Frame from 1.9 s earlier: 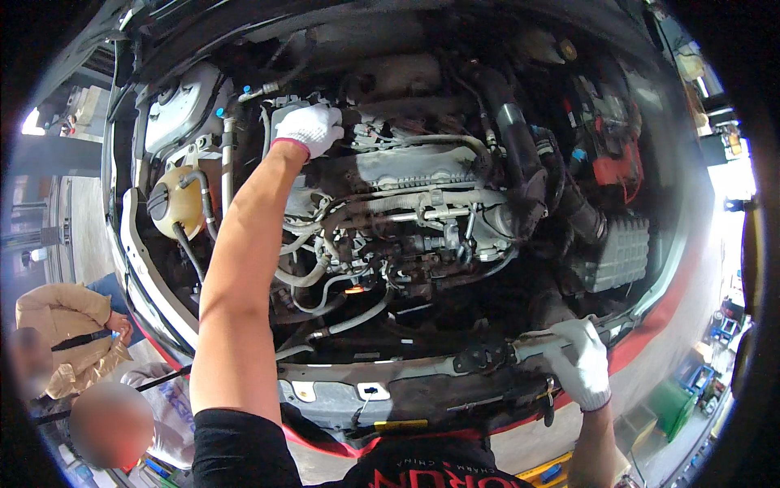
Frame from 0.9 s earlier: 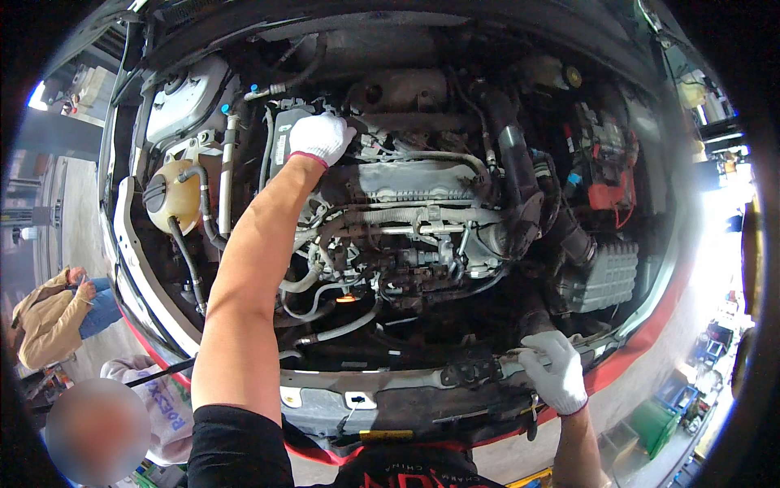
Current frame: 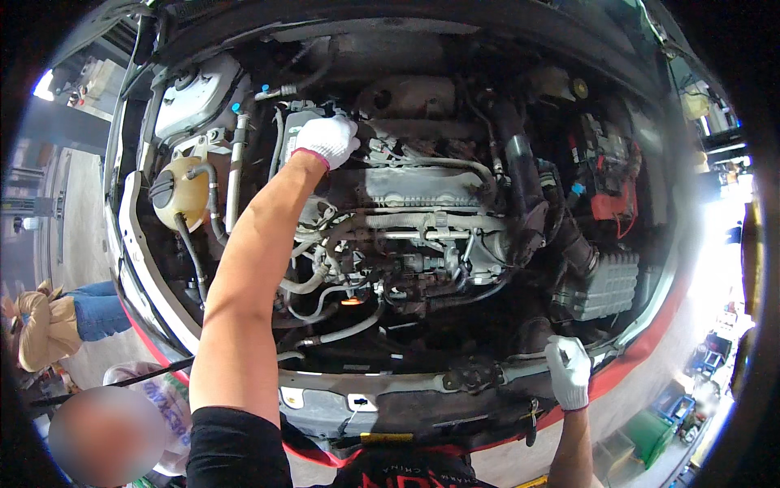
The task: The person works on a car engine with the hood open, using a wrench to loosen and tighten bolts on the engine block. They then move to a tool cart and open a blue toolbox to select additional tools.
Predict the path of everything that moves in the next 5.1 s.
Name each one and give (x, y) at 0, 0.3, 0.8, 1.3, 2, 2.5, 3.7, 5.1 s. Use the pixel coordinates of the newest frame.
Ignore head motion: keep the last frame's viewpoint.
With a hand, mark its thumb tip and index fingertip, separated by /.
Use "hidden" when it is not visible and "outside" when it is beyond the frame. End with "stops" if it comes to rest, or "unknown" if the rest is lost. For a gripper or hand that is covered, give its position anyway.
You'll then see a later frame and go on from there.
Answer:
black ignition coil: hidden (334, 155) (330, 151) (332, 150) (355, 143) (388, 155) (416, 153) hidden
left hand: (358, 140)/(345, 135) (305, 105)/(310, 114) (270, 288)/(289, 299) (328, 357)/(332, 352) (328, 353)/(331, 349) (330, 353)/(333, 350) (333, 352)/(335, 351) (332, 351)/(337, 345)
right hand: (551, 351)/(552, 343) (519, 306)/(519, 294) (324, 158)/(343, 150) (327, 156)/(347, 146) (355, 129)/(370, 131) (409, 133)/(417, 145) (430, 152)/(428, 147) (379, 163)/(408, 151)

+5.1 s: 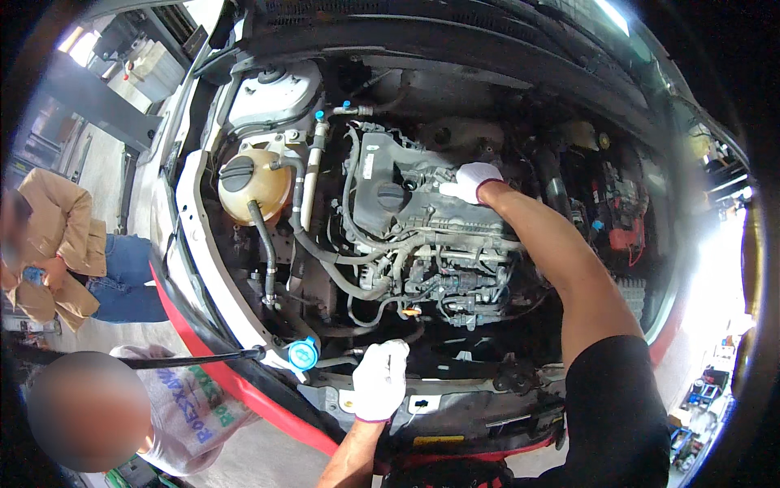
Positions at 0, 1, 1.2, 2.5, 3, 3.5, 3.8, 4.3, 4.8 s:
right hand: (442, 190)/(463, 183) (455, 192)/(452, 191) (447, 179)/(439, 189) (518, 188)/(511, 187) (443, 171)/(455, 169) (432, 185)/(433, 187) (435, 180)/(436, 183) (429, 186)/(431, 186) (436, 185)/(438, 187)

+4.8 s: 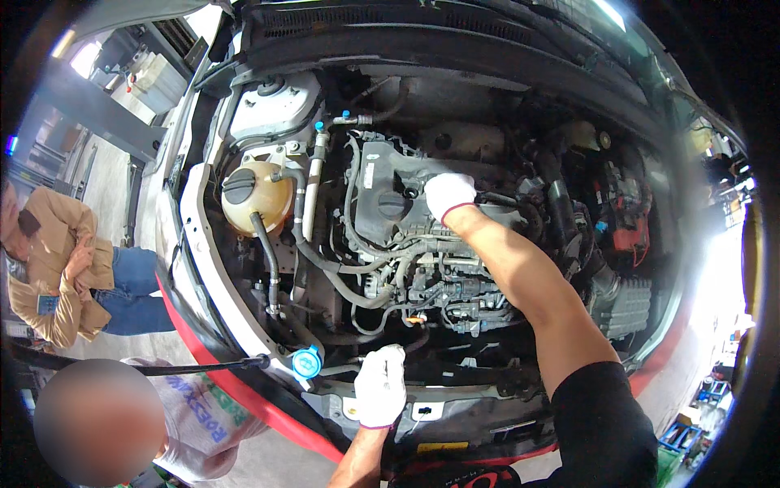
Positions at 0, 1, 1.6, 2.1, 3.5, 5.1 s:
left hand: (396, 364)/(398, 351) (409, 283)/(425, 287) (413, 289)/(428, 296) (410, 289)/(426, 294) (418, 291)/(431, 298) (399, 286)/(421, 293)

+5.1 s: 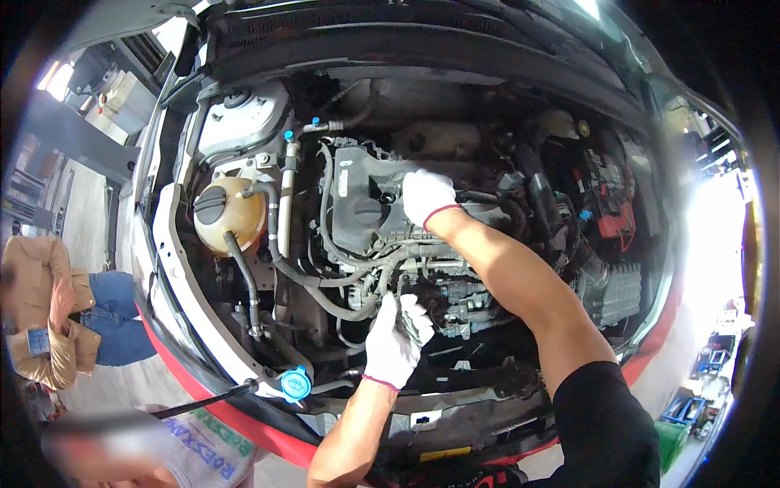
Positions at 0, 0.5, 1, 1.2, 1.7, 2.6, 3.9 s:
right hand: (412, 190)/(414, 191) (418, 195)/(422, 195) (417, 193)/(424, 194) (416, 192)/(423, 193) (417, 191)/(422, 193) (419, 176)/(425, 174) (434, 178)/(446, 177)

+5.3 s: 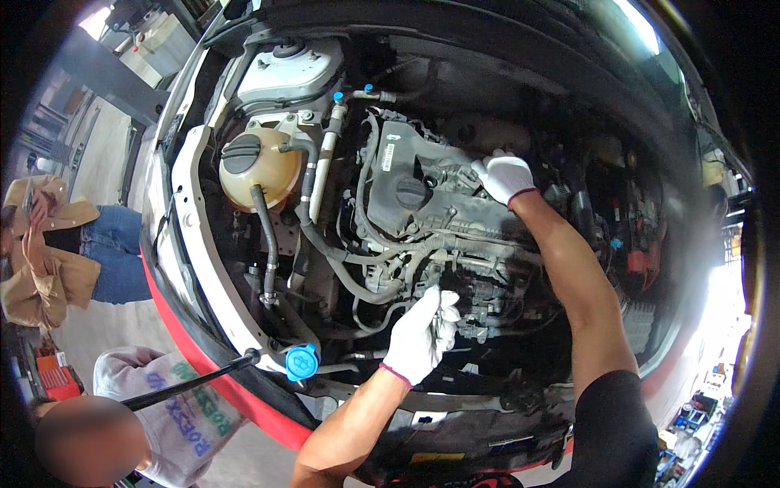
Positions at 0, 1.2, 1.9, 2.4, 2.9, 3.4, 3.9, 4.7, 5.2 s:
left hand: (429, 288)/(450, 299) (431, 291)/(453, 300) (431, 290)/(451, 301) (432, 291)/(453, 301) (435, 292)/(456, 302) (436, 292)/(458, 301) stops

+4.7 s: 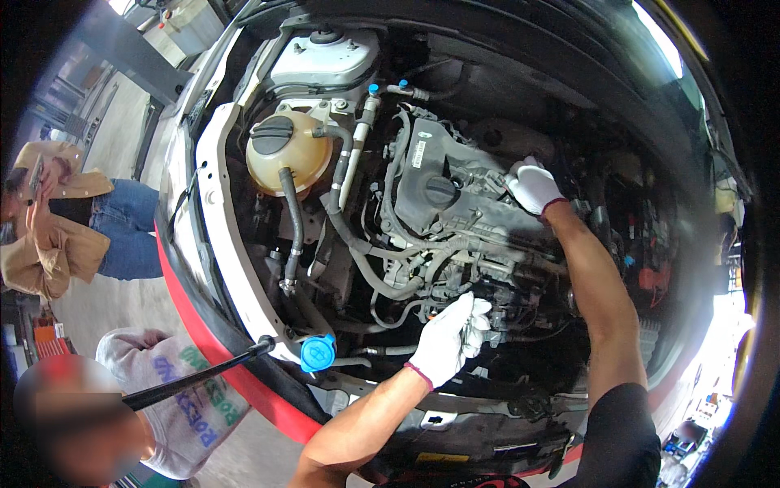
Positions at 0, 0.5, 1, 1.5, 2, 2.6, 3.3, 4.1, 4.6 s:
black ignition coil: (492, 185) (492, 185) (492, 185) (492, 185) (492, 185) (494, 186) (496, 187) (536, 169) (572, 209)
thin metal bolt: (467, 329) (463, 329) (464, 328) (464, 329) (462, 326) (463, 326) (463, 324) (455, 321) (449, 319)
left hand: (464, 296)/(485, 306) (461, 294)/(482, 304) (462, 294)/(483, 306) (463, 295)/(484, 305) (460, 292)/(481, 305) (461, 293)/(480, 305) (463, 288)/(479, 299) (457, 288)/(469, 301) (450, 283)/(463, 296)
right hand: (506, 173)/(517, 177) (505, 174)/(516, 177) (507, 177)/(520, 181) (505, 173)/(516, 176) (527, 157)/(532, 162) (492, 188)/(509, 180) (481, 182)/(506, 175) (550, 144)/(560, 154) (538, 288)/(539, 268)

